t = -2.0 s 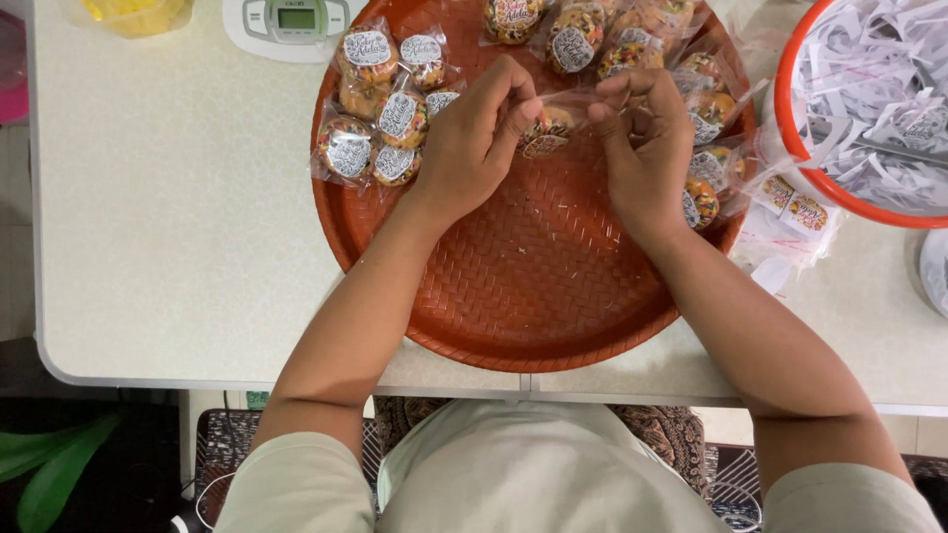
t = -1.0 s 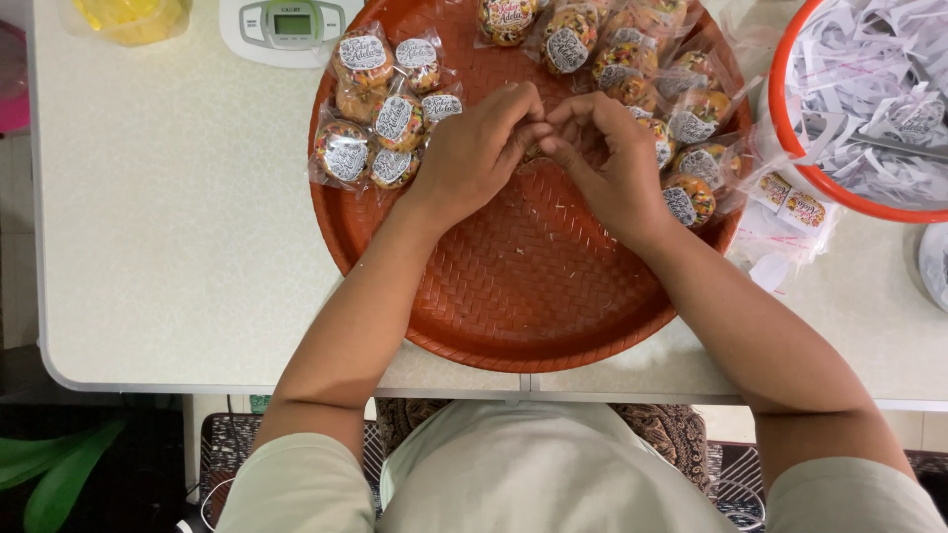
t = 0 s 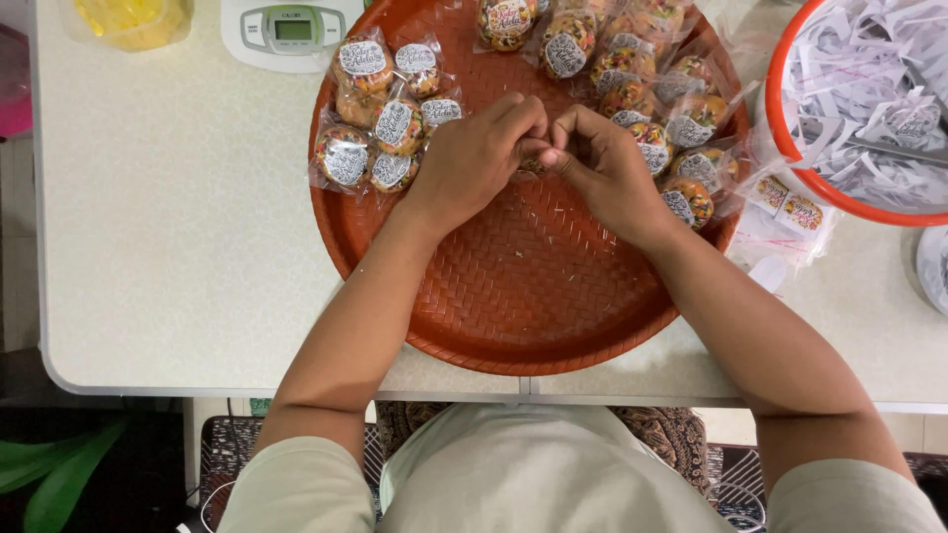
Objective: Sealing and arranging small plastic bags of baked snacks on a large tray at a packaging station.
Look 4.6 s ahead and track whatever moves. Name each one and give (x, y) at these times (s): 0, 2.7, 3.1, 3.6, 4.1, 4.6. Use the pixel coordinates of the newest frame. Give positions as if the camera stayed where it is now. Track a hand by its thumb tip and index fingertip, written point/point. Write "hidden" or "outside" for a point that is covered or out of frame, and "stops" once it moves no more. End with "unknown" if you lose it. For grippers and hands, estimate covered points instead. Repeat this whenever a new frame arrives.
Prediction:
bagged sprinkle cookie with colorful label: (529, 166) (524, 122) (535, 131) (540, 134) (544, 134) (545, 127)
left hand: (543, 136)/(530, 137) (499, 91)/(495, 108) (495, 89)/(496, 111) (508, 87)/(508, 108) (520, 93)/(524, 94) (526, 96)/(526, 114)
right hand: (538, 152)/(557, 156) outside/(895, 1) (585, 99)/(577, 88) (574, 103)/(582, 111) (578, 105)/(578, 114) (586, 97)/(589, 114)

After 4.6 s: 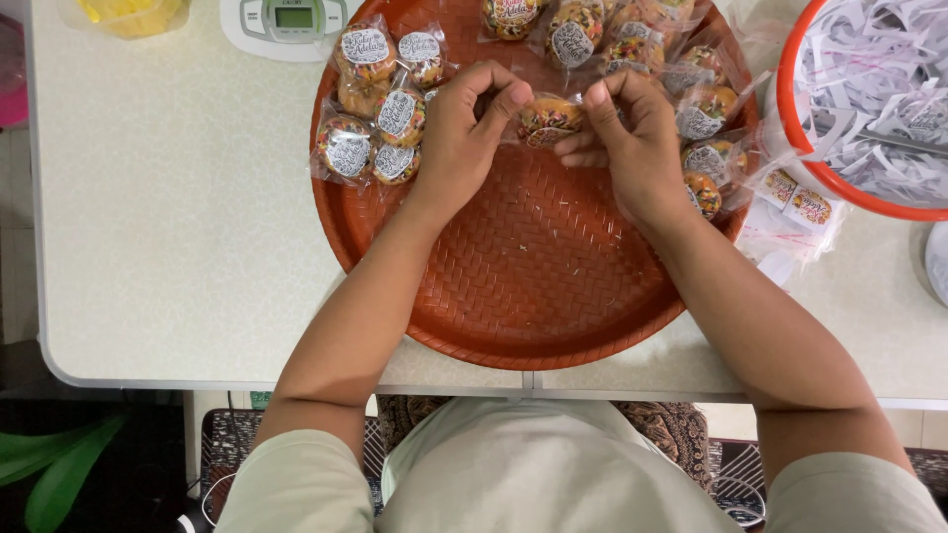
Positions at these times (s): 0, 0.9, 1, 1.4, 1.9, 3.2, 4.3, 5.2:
bagged sprinkle cookie with colorful label: (548, 120) (549, 117) (549, 119) (557, 119) (555, 120) (554, 120) (553, 132) (385, 69)
left hand: (530, 87)/(529, 106) (526, 84)/(516, 103) (525, 87)/(518, 106) (534, 90)/(518, 112) (532, 89)/(519, 119) (521, 104)/(508, 141) (499, 109)/(554, 110) (387, 73)/(363, 47)
right hand: (590, 90)/(592, 107) (594, 90)/(593, 107) (592, 90)/(588, 107) (593, 90)/(594, 113) (589, 90)/(580, 111) (587, 106)/(575, 115) (583, 118)/(559, 128) (557, 133)/(564, 131)

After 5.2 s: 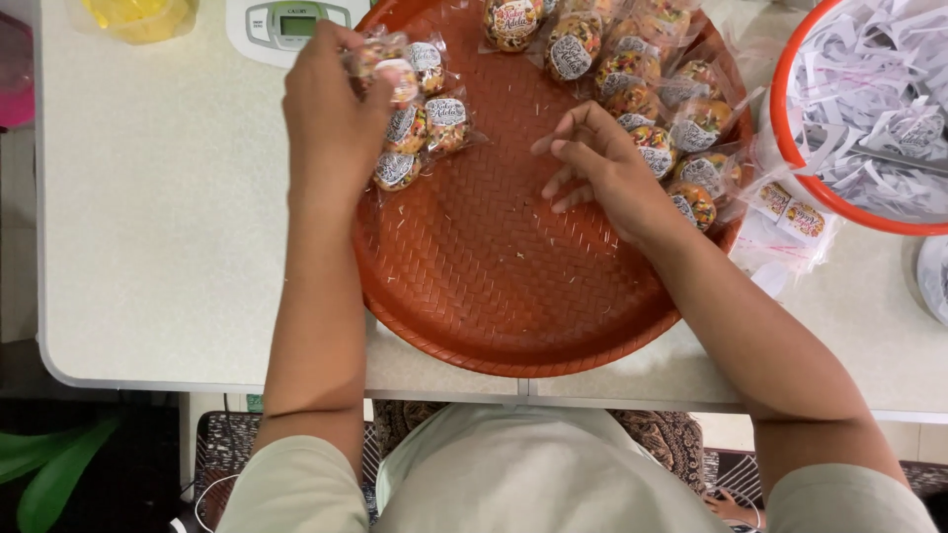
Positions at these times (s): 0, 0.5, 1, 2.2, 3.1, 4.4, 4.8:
bagged sprinkle cookie with white label: (572, 49) (572, 49) (578, 52) (564, 140) (556, 154) (547, 169) (545, 169)
left hand: (390, 81)/(368, 56) (497, 72)/(488, 35) (558, 6)/(566, 28) (556, 114)/(542, 116) (545, 117)/(532, 132) (551, 134)/(540, 144) (550, 128)/(537, 139)
right hand: (556, 142)/(562, 140) (554, 147)/(559, 143) (557, 144)/(562, 138) (543, 149)/(552, 111) (575, 122)/(575, 118) (585, 111)/(593, 86) (559, 131)/(575, 134)

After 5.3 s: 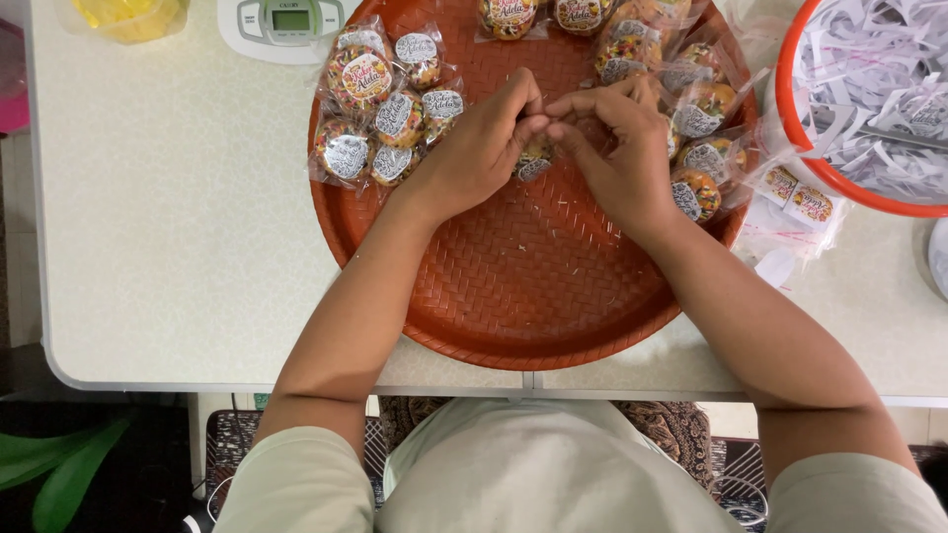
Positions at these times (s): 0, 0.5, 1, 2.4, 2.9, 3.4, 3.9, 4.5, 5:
bagged sprinkle cookie with white label: (533, 157) (531, 160) (538, 132) (529, 142) (538, 134) (548, 130) (548, 124) (554, 119) (558, 117)
clear adhesive backing strip: (545, 123) (546, 137) (664, 69) hidden hidden hidden hidden hidden hidden
left hand: (544, 121)/(529, 129) (542, 128)/(525, 138) (510, 97)/(508, 109) (518, 99)/(510, 114) (514, 85)/(510, 99) (524, 88)/(517, 105) (535, 87)/(536, 106) (536, 86)/(533, 101) (534, 86)/(526, 103)
right hand: (542, 127)/(548, 113) (543, 130)/(560, 143) (736, 17)/(746, 56) unknown

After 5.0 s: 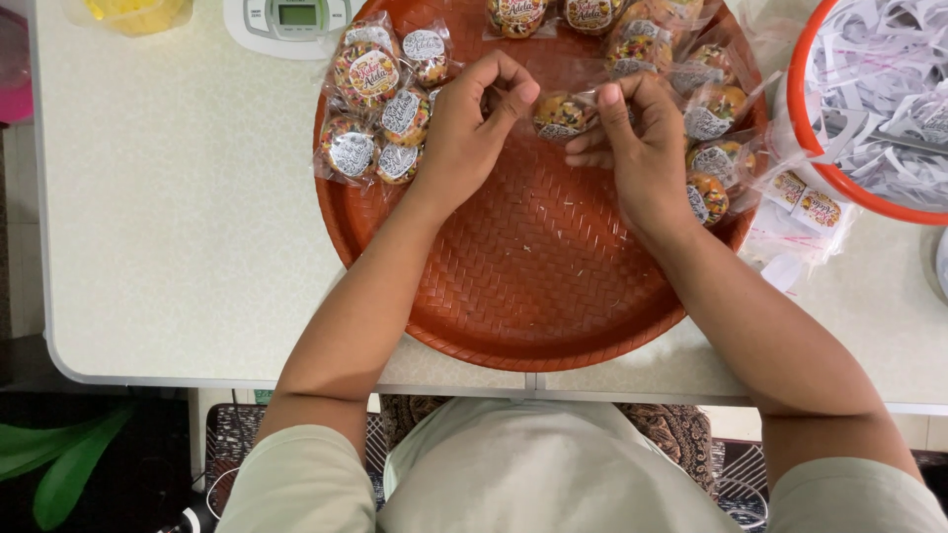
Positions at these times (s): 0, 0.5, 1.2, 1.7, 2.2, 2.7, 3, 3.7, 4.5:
bagged sprinkle cookie with white label: (561, 116) (562, 122) (558, 128) (558, 135) (566, 128) (502, 79) (494, 65) stops
bagged sprinkle cookie with white label: (671, 143) (671, 143) (671, 143) (671, 143) (671, 143) (671, 143) (671, 143) (635, 144) (550, 148)
left hand: (538, 85)/(529, 101) (540, 90)/(530, 115) (530, 92)/(522, 129) (529, 116)/(514, 146) (509, 133)/(556, 104) (518, 75)/(495, 69) (474, 79)/(452, 14) (571, 159)/(553, 124) (559, 128)/(544, 122)
right hand: (604, 91)/(601, 108) (597, 96)/(593, 115) (584, 106)/(570, 122) (586, 124)/(584, 149) (594, 116)/(596, 141) (558, 143)/(561, 134) (569, 130)/(573, 122) (646, 121)/(642, 109) (572, 113)/(563, 105)

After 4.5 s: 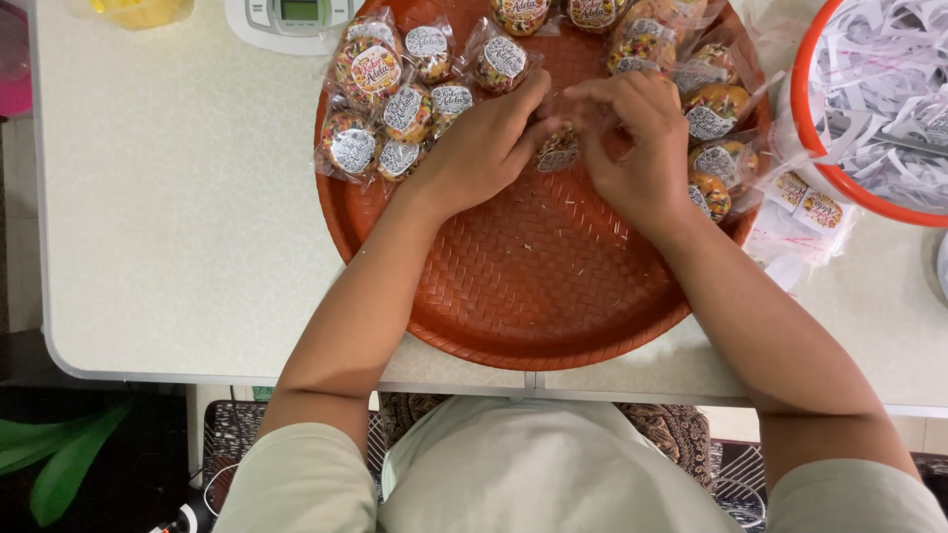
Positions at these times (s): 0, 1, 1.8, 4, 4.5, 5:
left hand: (563, 126)/(548, 121) (553, 132)/(543, 124) (554, 133)/(557, 114) (547, 117)/(526, 124) stops
right hand: (576, 112)/(567, 104) (558, 129)/(573, 145) (563, 130)/(582, 135) unknown

